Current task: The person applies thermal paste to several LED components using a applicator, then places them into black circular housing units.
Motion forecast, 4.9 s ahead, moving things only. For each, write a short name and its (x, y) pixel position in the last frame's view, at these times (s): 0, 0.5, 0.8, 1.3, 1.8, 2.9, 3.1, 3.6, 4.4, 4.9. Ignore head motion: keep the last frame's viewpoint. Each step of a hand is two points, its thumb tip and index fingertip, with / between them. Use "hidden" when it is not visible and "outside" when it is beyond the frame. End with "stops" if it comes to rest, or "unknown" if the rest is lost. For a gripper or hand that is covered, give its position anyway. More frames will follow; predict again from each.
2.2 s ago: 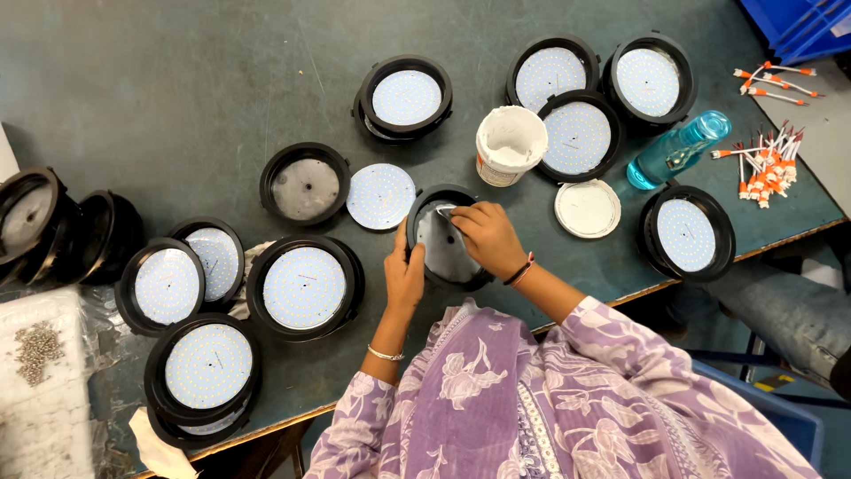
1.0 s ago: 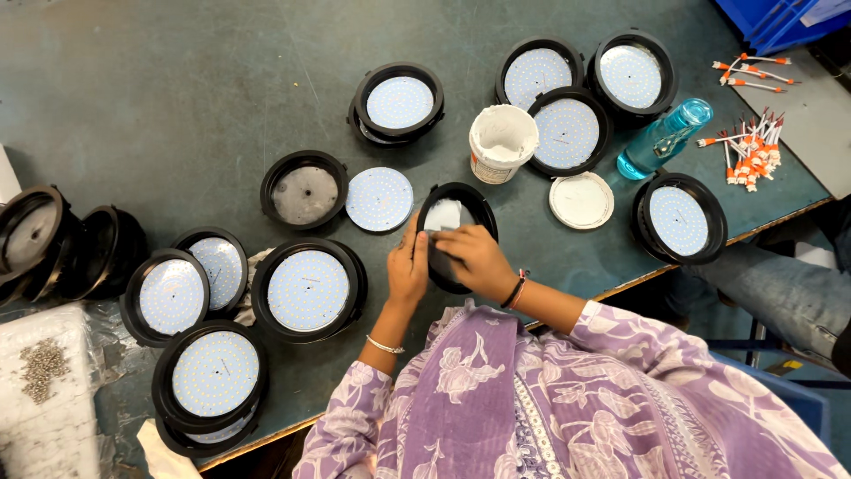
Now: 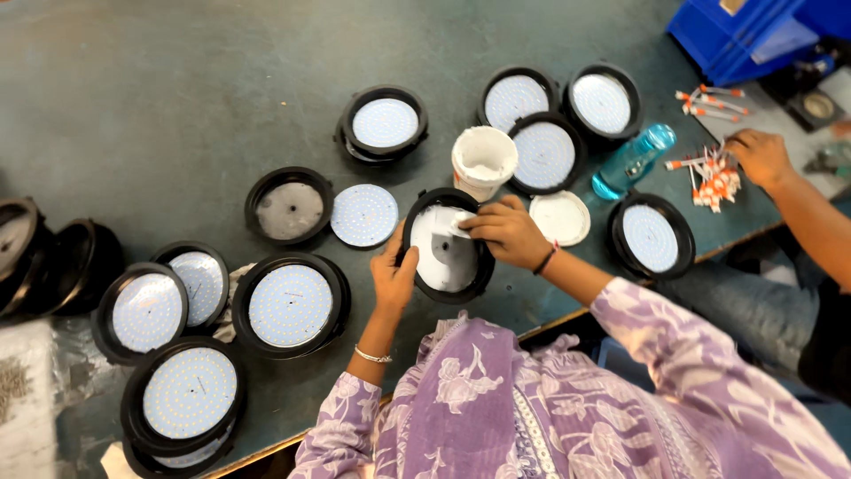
flat paste applicator: (460, 224) (456, 265) (449, 263) (436, 269) (447, 234) (477, 157) (475, 160) (474, 156) (432, 229) (466, 225)
black round housing: (447, 245) (435, 232) (427, 236) (423, 250) (430, 250) (430, 260) stops
round LED board: (363, 214) (363, 214) (363, 214) (363, 214) (363, 214) (361, 213) (360, 217) (393, 193) (422, 243) (432, 250)
left hand: (415, 248)/(407, 216) (415, 242)/(402, 215) (409, 249)/(393, 222) (402, 260)/(386, 233) (412, 262)/(397, 235) (373, 228)/(369, 183) (374, 257)/(372, 185) (411, 201)/(371, 158) (394, 240)/(430, 231) (429, 279)/(411, 209)
right hand: (487, 237)/(474, 236) (461, 271)/(450, 258) (453, 267)/(443, 255) (450, 280)/(439, 275) (459, 240)/(447, 234) (486, 161)/(475, 155) (476, 168)/(471, 160) (476, 167)/(473, 161) (435, 248)/(428, 234) (471, 220)/(466, 212)

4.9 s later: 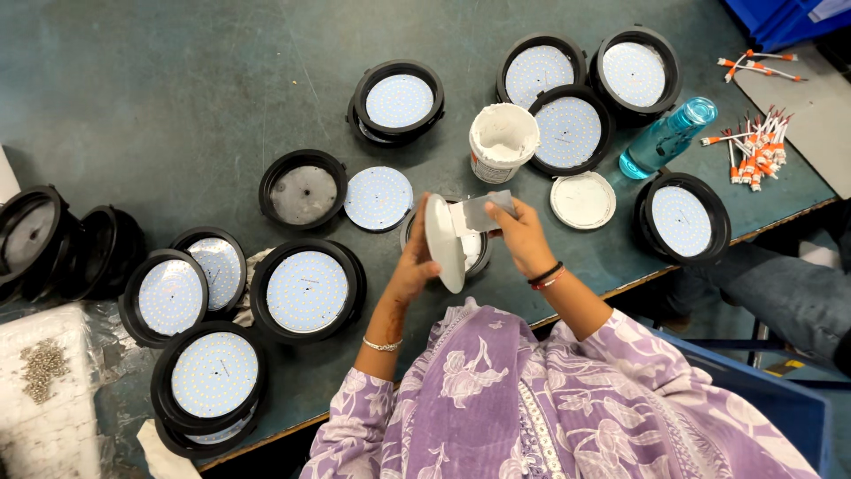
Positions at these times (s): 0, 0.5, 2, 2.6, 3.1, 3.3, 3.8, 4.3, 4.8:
flat paste applicator: (484, 212) (467, 220) (468, 249) (462, 221) (459, 258) (469, 267) (542, 230) (522, 222) (508, 217)
black round housing: (448, 243) (448, 243) (448, 243) (448, 243) (448, 243) (448, 243) (427, 257) (413, 263) (290, 280)
round LED board: (444, 242) (450, 247) (429, 237) (434, 244) (419, 240) (411, 234) (424, 257) (411, 264) (292, 280)
left hand: (441, 270)/(426, 195) (436, 256)/(431, 203) (391, 224)/(409, 197) (413, 256)/(409, 205) (400, 247)/(395, 201) (413, 238)/(384, 200) (454, 275)/(432, 252) (407, 276)/(359, 257) (257, 313)/(255, 316)
right hand: (489, 207)/(484, 197) (461, 231)/(457, 214) (482, 257)/(458, 247) (472, 230)/(449, 221) (482, 258)/(457, 259) (500, 266)/(473, 266) (555, 240)/(548, 223) (538, 233)/(532, 216) (523, 225)/(518, 208)

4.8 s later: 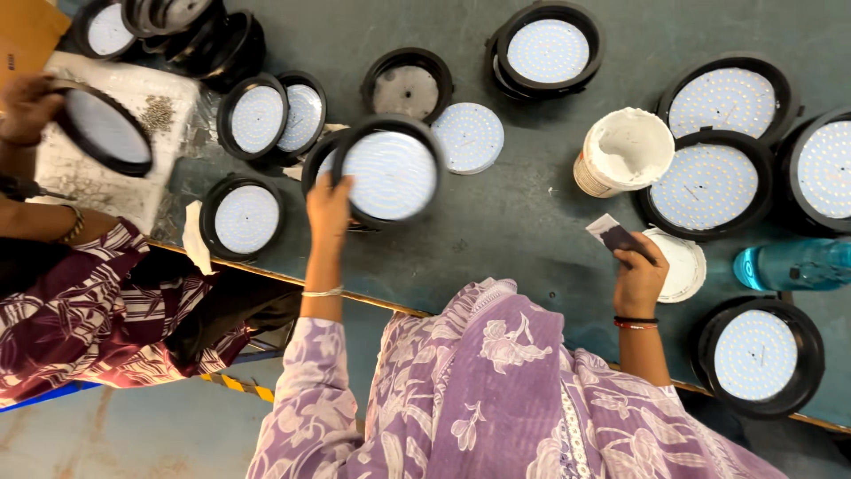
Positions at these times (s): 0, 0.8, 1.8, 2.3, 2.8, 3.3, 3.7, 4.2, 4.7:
flat paste applicator: (613, 236) (697, 155) (632, 140) (641, 130) (590, 198) (592, 227) (606, 205) (572, 246) (603, 207)
black round housing: (406, 89) (406, 89) (560, 188) (604, 198) (605, 217) (627, 213) (646, 220) (631, 218) (609, 222)
left hand: (349, 179)/(346, 181) (341, 70)/(331, 82) (502, 201)/(494, 190) (545, 213)/(542, 204) (557, 204)/(546, 204) (563, 191)/(568, 170) (578, 198)/(589, 180) (574, 189)/(585, 174) (579, 197)/(584, 181)
right hand: (624, 252)/(630, 234) (697, 164)/(692, 143) (630, 136)/(634, 129) (635, 136)/(631, 131) (590, 225)/(589, 208) (601, 238)/(605, 227) (601, 207)/(607, 196) (577, 271)/(565, 262) (619, 232)/(604, 220)

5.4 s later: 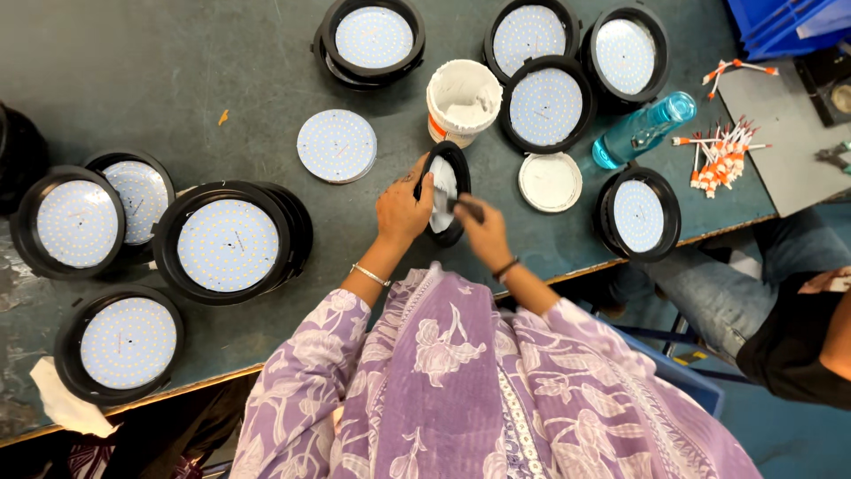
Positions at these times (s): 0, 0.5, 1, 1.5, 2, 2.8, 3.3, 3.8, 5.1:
flat paste applicator: (464, 206) (461, 229) (466, 219) (489, 179) (479, 164) (437, 111) (427, 101) (403, 155) (406, 209)
black round housing: (444, 194) (443, 196) (441, 194) (138, 263) (390, 206) (375, 213) stops
round LED board: (336, 145) (336, 145) (336, 145) (336, 145) (336, 145) (340, 111) (416, 149) (395, 194) (396, 215)
left hand: (430, 178)/(427, 153) (427, 178)/(423, 155) (425, 179)/(420, 156) (81, 321)/(76, 298) (355, 200)/(345, 185) (381, 134)/(316, 80) (385, 140)/(416, 134) (360, 185)/(400, 174) (367, 204)/(381, 167)
right hand: (458, 211)/(459, 199) (472, 234)/(460, 229) (469, 213)/(460, 211) (490, 188)/(492, 173) (487, 169)/(490, 151) (444, 115)/(435, 110) (430, 110)/(424, 102) (409, 160)/(399, 145) (412, 227)/(396, 209)

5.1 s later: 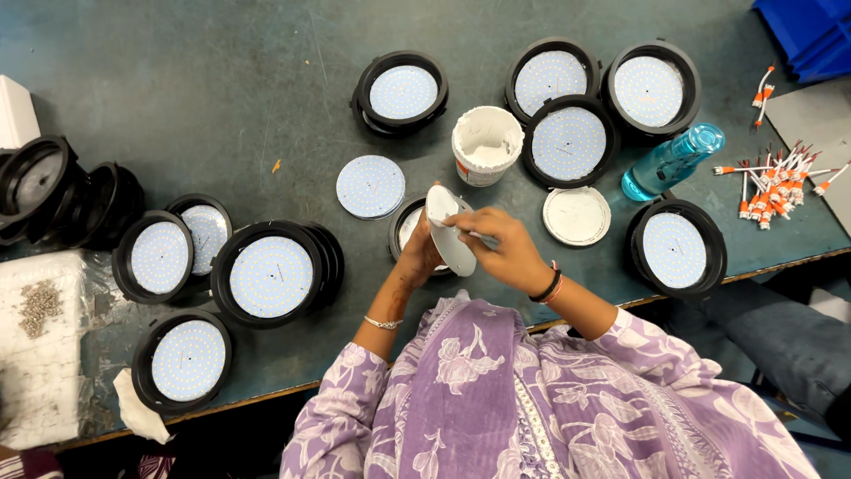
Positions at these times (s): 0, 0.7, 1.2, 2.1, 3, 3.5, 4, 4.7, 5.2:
flat paste applicator: (459, 224) (475, 210) (471, 233) (452, 216) (525, 217) (531, 214) (485, 201) (486, 194) (507, 195)
black round housing: (428, 237) (428, 237) (428, 237) (428, 237) (431, 237) (428, 235) (140, 244) (171, 257) (171, 257)
round LED board: (449, 232) (443, 234) (428, 224) (435, 232) (432, 236) (428, 237) (148, 243) (175, 258) (175, 258)
stack of black housings: (69, 202) (69, 202) (69, 202) (69, 202) (69, 202) (69, 202) (69, 202) (69, 202) outside
black round housing: (33, 178) (33, 178) (33, 178) (33, 178) (33, 178) (33, 178) (33, 178) (33, 178) outside
left hand: (423, 220)/(437, 189) (396, 206)/(444, 194) (390, 210)/(411, 184) (410, 234)/(409, 189) (451, 262)/(431, 234) (393, 243)/(378, 217) (114, 290)/(86, 278) outside outside
right hand: (464, 241)/(449, 223) (502, 223)/(483, 218) (483, 244)/(467, 234) (464, 225)/(445, 218) (539, 227)/(532, 213) (545, 223)/(543, 210) (497, 212)/(495, 196) (498, 205)/(498, 191) (520, 213)/(517, 208)

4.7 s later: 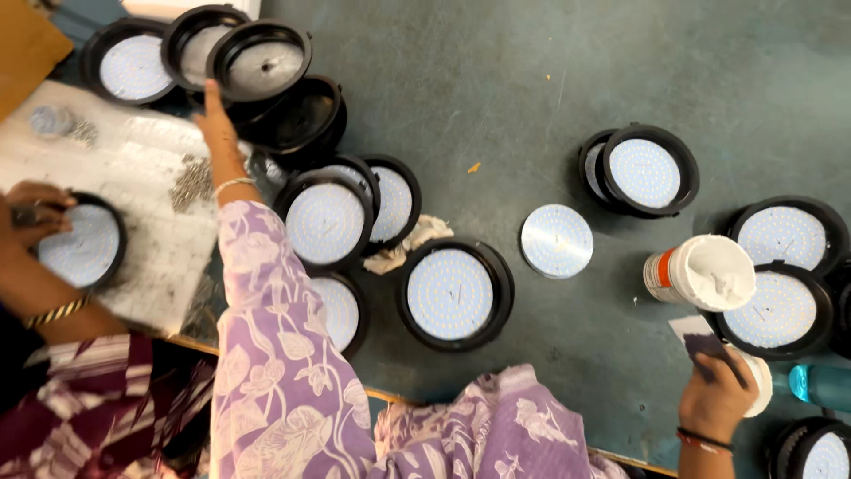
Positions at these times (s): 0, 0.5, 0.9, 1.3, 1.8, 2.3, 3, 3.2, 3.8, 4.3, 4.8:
flat paste applicator: (699, 342) (720, 356) (714, 376) (784, 422) outside outside (719, 293) (748, 286) (748, 354) (715, 376) (717, 355)
stack of black housings: (259, 93) (237, 119) (336, 130) (494, 157) (557, 153) (614, 194) stops
black round housing: (261, 64) (228, 91) (328, 105) (487, 132) (524, 123) (544, 155) (612, 325) (625, 324) (636, 347) (633, 343) (637, 351)
left hand: (218, 85)/(194, 116) (206, 115)/(185, 93) (322, 133)/(319, 125) (485, 152)/(478, 144) (533, 135)/(511, 130) (566, 185)/(567, 183) (640, 342)/(618, 326) (654, 345)/(631, 325) (695, 352)/(677, 351) (698, 353)/(679, 350) (707, 362)/(706, 336)
right hand: (708, 361)/(717, 348) (729, 383)/(729, 376) (727, 400)/(732, 384) (794, 450)/(807, 437) outside outside (719, 301)/(711, 294) (748, 298)/(738, 290) (755, 360)/(752, 343) (705, 402)/(707, 382) (731, 354)/(730, 347)

